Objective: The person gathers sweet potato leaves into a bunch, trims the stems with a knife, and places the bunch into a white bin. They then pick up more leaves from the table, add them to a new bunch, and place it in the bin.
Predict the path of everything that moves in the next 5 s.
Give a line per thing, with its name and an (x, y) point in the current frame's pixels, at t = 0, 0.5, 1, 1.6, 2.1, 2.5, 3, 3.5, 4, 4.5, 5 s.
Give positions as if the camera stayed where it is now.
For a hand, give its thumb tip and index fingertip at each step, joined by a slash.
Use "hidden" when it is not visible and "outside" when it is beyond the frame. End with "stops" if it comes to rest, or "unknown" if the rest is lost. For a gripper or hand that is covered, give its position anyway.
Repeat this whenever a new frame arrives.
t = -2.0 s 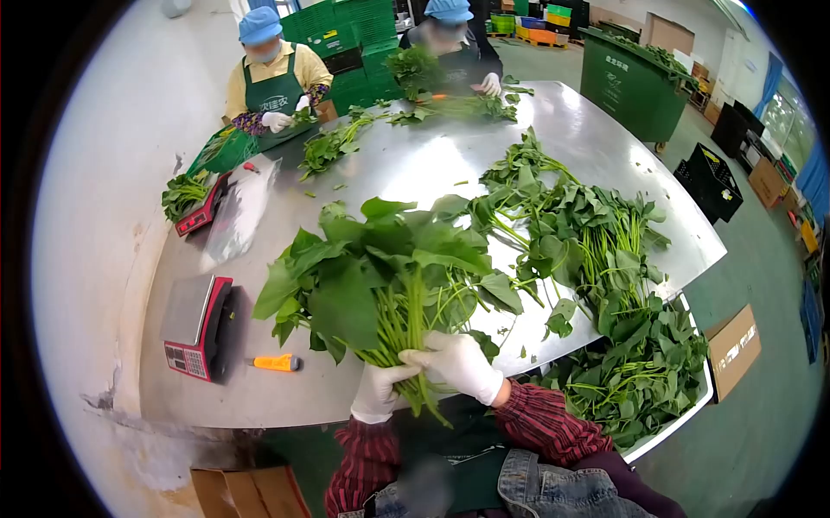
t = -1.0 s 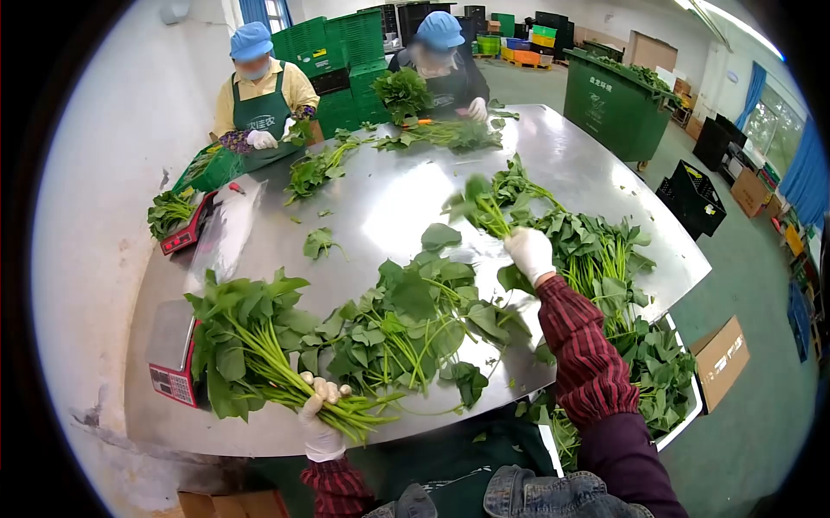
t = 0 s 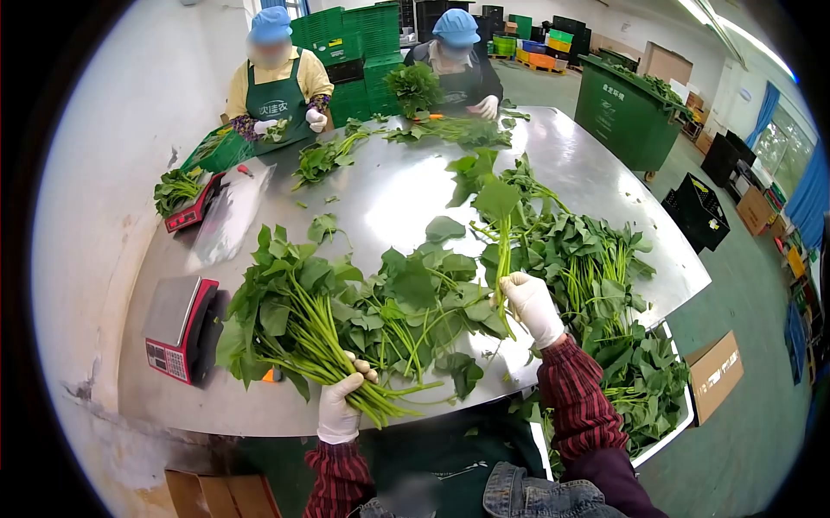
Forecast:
large bunch of sweet potato leaves: (296, 317) (286, 309) (268, 297) (275, 275) (272, 270) (267, 216) (304, 280) (363, 285) (395, 278) (318, 324) (178, 422)
sweet potato sprig: (498, 220) (482, 238) (486, 278) (486, 278) (486, 278) (486, 278) hidden hidden hidden hidden hidden
left hand: (360, 378)/(349, 358) (355, 374)/(346, 352) (260, 316)/(252, 303) (215, 286)/(214, 274) (216, 273)/(216, 267) (234, 290)/(235, 280) (376, 334)/(376, 312) (421, 347)/(431, 323) (400, 382)/(394, 350) (386, 383)/(410, 358) (145, 396)/(145, 391)
right hand: (500, 279)/(496, 290) (507, 299)/(513, 307) (535, 306)/(536, 312) (537, 325)/(533, 338) (533, 331)/(530, 345) (528, 334)/(525, 347) (409, 365)/(436, 312) (408, 370)/(404, 335) (419, 358)/(419, 343) (387, 421)/(382, 397) (317, 313)/(332, 324)

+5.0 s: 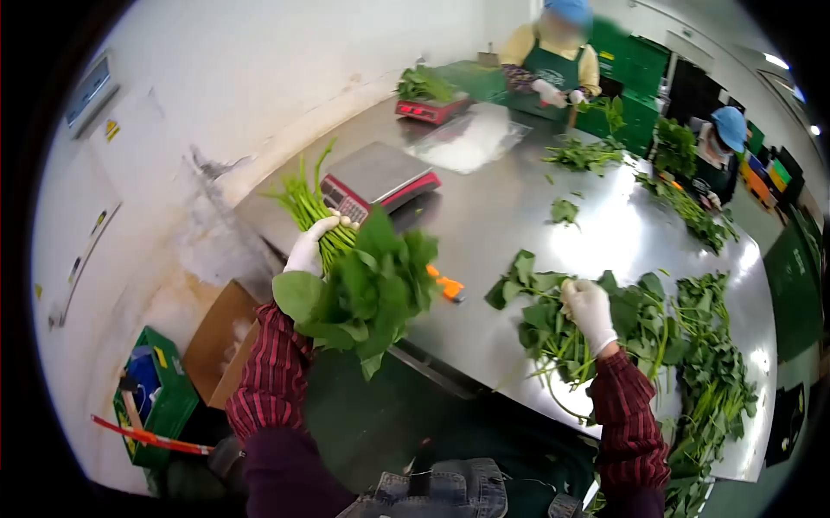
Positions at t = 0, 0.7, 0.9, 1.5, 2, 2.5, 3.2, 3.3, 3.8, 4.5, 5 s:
large bunch of sweet potato leaves: (350, 265) (345, 322) (393, 361) (560, 471) (584, 486) (595, 499) (589, 512) (592, 515) (600, 499) (627, 503) hidden
orange utility knife: (446, 284) (430, 270) (464, 260) outside outside outside outside outside outside outside outside
left hand: (334, 218)/(337, 215) (343, 296)/(344, 293) (402, 345)/(405, 339) (598, 484)/(613, 482) (595, 501)/(600, 497) (619, 501)/(623, 494) (614, 514)/(619, 506) (614, 517)/(620, 509) (628, 495)/(636, 489) (664, 485)/(668, 481) unknown
right hand: (567, 280)/(566, 297) (428, 288)/(446, 277) (461, 272)/(472, 272) outside outside outside outside outside outside outside outside

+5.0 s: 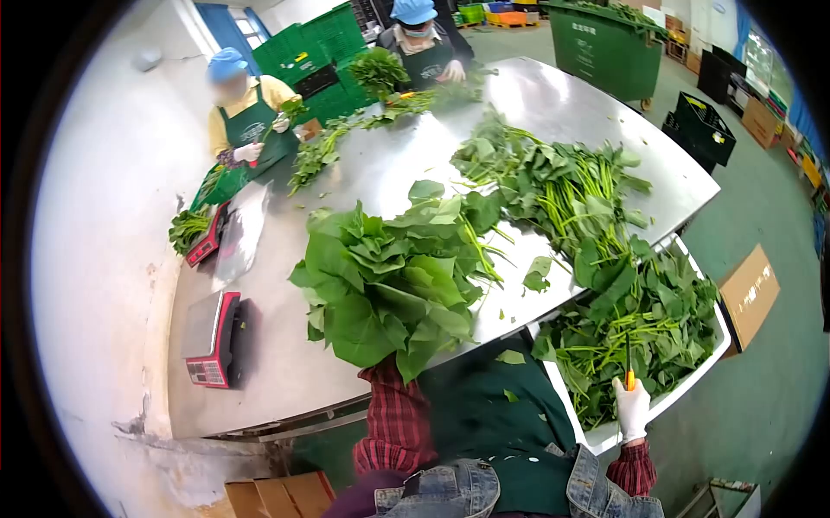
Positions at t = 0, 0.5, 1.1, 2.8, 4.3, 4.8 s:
large bunch of sweet potato leaves: hidden hidden (307, 298) (279, 250) stops
orange utility knife: (629, 378) (529, 360) (459, 304) (425, 267) (684, 299) (657, 290)
pile of loose leaves and stalks: (454, 227) (454, 227) (454, 227) (418, 272) (626, 319) hidden
right hand: (616, 380)/(625, 392) (503, 371)/(514, 370) (421, 319)/(433, 322) (413, 262)/(410, 268) (673, 292)/(682, 296) (645, 288)/(646, 295)

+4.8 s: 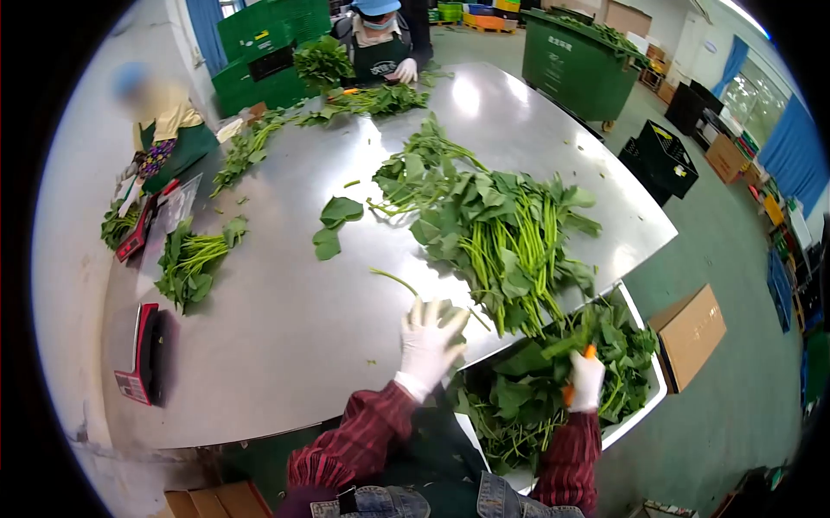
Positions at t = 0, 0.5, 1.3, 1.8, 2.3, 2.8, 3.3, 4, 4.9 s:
orange utility knife: (589, 354) (621, 380) (578, 373) (595, 363) (550, 405) (642, 446) (580, 440) (544, 449) (449, 393)
handful of leafy stems: (418, 171) (418, 171) (402, 156) (355, 316) (493, 383) (554, 404) hidden hidden hidden
loose broad leaves: (335, 225) (335, 225) (335, 225) (309, 373) (302, 395) (303, 406) (451, 434) hidden hidden
sweet potato sprig: hidden hidden hidden hidden hidden (651, 370) (578, 393) (542, 372) (391, 300)
left hand: (466, 353)/(467, 323) (417, 252)/(428, 219) (389, 170)/(396, 155) (337, 349)/(348, 327) (468, 416)/(495, 402) (336, 367)/(327, 342) (439, 439)/(446, 416) (530, 431)/(538, 427) (370, 381)/(381, 368)
right hand: (575, 349)/(576, 357) (613, 369)/(618, 378) (575, 366)/(590, 371) (583, 354)/(597, 356) (538, 413)/(541, 416) (631, 434)/(626, 439) (568, 436)/(566, 440) (532, 442)/(530, 444) (430, 396)/(457, 395)

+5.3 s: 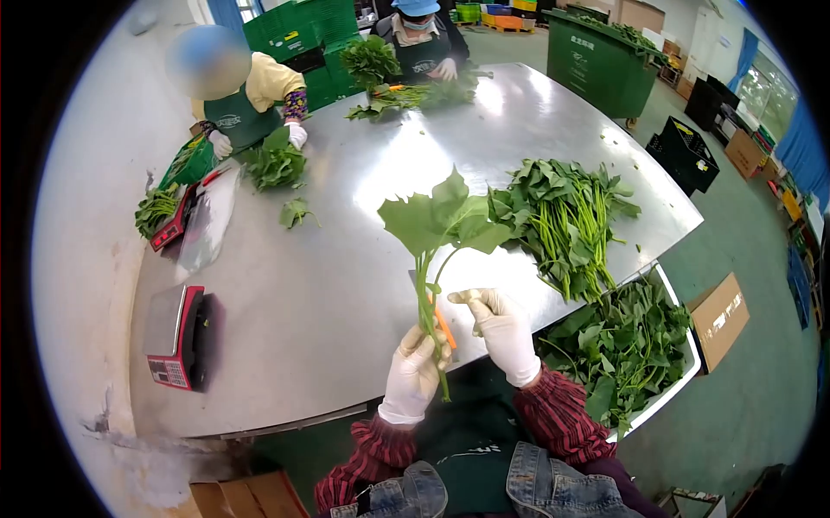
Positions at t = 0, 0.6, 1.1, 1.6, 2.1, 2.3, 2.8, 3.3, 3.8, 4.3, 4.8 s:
orange utility knife: (441, 324) (441, 324) (443, 307) (314, 322) (309, 336) stops
sweet potato sprig: (433, 249) (517, 272) (623, 306) hidden hidden hidden hidden hidden hidden hidden hidden
small bunch of sweet potato sprigs: hidden hidden hidden (588, 223) (507, 159) (469, 209) (481, 250) (505, 257) (435, 240) (395, 270) (390, 298)
sweet potato sprig: hidden hidden hidden hidden hidden hidden hidden hidden hidden (567, 203) (550, 200)
left hand: (429, 338)/(436, 320) (494, 356)/(500, 341) (457, 337)/(457, 323) (326, 344)/(325, 329) (448, 300)/(454, 285) (472, 295)/(480, 288) (490, 327)/(492, 327) (503, 337)/(508, 334) (453, 308)/(467, 299) (438, 327)/(436, 312) (428, 311)/(445, 307)
right hand: (471, 296)/(465, 295) (487, 324)/(505, 318) (616, 318)/(623, 322) (596, 220)/(606, 228) (557, 235)/(550, 270) (512, 291)/(502, 322) (506, 325)/(502, 320) (523, 324)/(520, 334) (601, 370)/(612, 382) (561, 230)/(570, 236) (583, 234)/(576, 249)

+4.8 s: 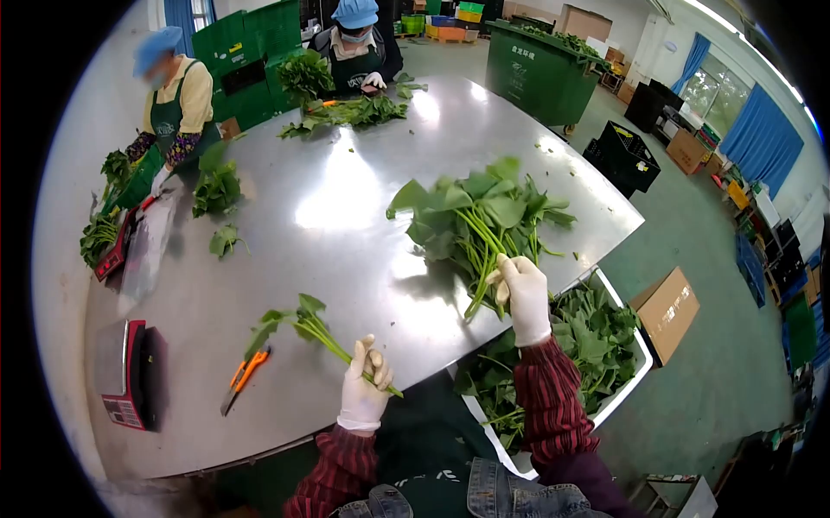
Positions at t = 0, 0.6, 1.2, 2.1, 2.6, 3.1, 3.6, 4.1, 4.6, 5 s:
small bunch of sweet potato sprigs: (315, 332) (305, 328) (344, 299) (181, 349) (260, 310) (336, 315) (337, 315) (342, 315) (375, 320) (364, 325)
sweet potato sprig: (473, 220) (424, 273) (405, 307) (215, 304) (279, 268) (387, 283) (480, 291) (444, 300) (405, 316) (376, 320)
leafy sweet potato stems: hidden hidden hidden (470, 232) (436, 277) stops
left hand: (354, 342)/(371, 338) (361, 345)/(370, 336) (380, 357)/(377, 339) (220, 362)/(211, 348) (288, 352)/(302, 340) (369, 364)/(384, 357) (379, 367)/(392, 361) (394, 372)/(394, 364) (402, 369)/(408, 359) (388, 353)/(400, 354)
right hand: (510, 253)/(504, 269) (433, 320)/(436, 332) (389, 376)/(398, 377) (461, 236)/(453, 242) (404, 316)/(399, 334) (384, 348)/(374, 350) (461, 340)/(447, 350) (431, 357)/(424, 366) (408, 377)/(428, 378) (434, 389)/(439, 393)

